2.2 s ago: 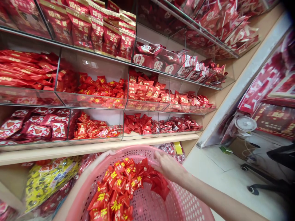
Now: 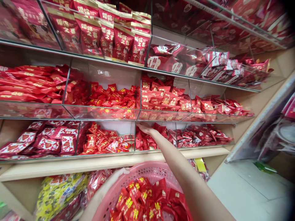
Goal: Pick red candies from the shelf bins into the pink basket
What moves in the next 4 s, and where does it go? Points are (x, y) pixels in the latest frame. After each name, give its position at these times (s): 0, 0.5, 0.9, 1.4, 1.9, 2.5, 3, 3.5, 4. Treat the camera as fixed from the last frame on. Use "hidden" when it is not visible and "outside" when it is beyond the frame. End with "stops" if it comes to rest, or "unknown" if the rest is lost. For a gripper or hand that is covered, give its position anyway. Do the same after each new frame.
pink plastic basket: hidden (150, 200) (150, 201) (151, 200) (152, 202) (157, 211) (158, 214) outside outside

